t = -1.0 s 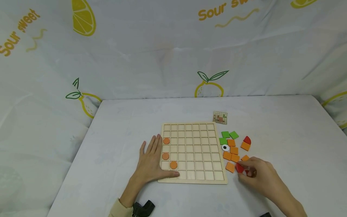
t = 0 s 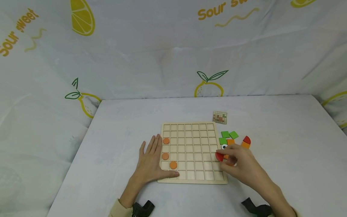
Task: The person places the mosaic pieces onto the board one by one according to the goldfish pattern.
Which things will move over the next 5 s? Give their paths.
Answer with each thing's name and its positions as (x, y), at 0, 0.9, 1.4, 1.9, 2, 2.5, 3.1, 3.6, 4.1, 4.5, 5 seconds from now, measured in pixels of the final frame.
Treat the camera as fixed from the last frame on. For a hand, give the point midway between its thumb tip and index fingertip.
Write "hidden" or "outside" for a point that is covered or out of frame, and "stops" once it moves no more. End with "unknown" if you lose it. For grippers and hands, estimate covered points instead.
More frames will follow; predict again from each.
red quarter-circle tile: (219, 157) (190, 156) (183, 159) (182, 164) stops
right hand: (224, 159) (194, 159) (187, 161) (185, 166) (185, 166) (186, 166) (186, 166) (185, 167) (187, 167) (188, 167) (200, 154)

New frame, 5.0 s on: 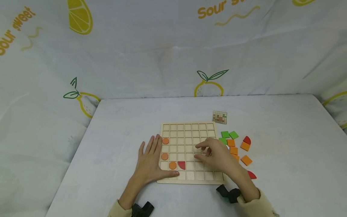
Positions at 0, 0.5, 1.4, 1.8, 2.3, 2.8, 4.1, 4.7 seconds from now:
white round eye tile: (225, 148) (225, 148) (225, 147) (225, 147) (226, 145) (226, 146) (209, 146) (191, 152)
right hand: (199, 154) (219, 148) (230, 149) (229, 150) (229, 148) (230, 148) (213, 149) (193, 155)

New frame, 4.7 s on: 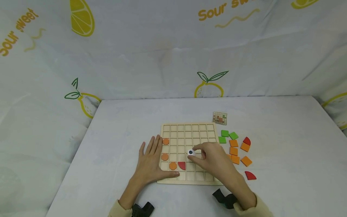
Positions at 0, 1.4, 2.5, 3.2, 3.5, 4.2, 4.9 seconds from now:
white round eye tile: (191, 153) (181, 155) stops
right hand: (194, 155) (184, 158) (185, 159) (188, 156) (193, 154) (217, 159) (229, 161)

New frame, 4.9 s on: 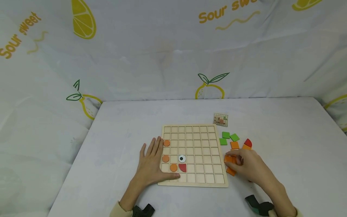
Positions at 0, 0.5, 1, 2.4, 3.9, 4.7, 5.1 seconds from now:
orange square tile: (228, 159) (228, 159) (228, 160) (210, 152) (180, 151) stops
right hand: (230, 162) (229, 163) (229, 163) (212, 154) (181, 151) stops

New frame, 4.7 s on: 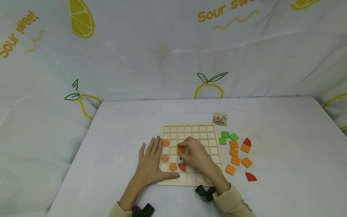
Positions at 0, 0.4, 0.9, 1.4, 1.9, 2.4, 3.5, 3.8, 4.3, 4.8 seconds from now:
right hand: (182, 151) (182, 151) (184, 152) (183, 152) (182, 151) (194, 154) (236, 159) (243, 162) (252, 177) (250, 179)

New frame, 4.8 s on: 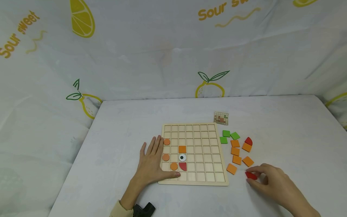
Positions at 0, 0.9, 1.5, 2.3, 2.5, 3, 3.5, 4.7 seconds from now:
red quarter-circle tile: (251, 175) (246, 179) (236, 170) (199, 148) (193, 146) (186, 139) (180, 141) (182, 141)
right hand: (252, 179) (250, 183) (240, 174) (203, 151) (197, 148) (190, 141) (184, 143) (186, 142)

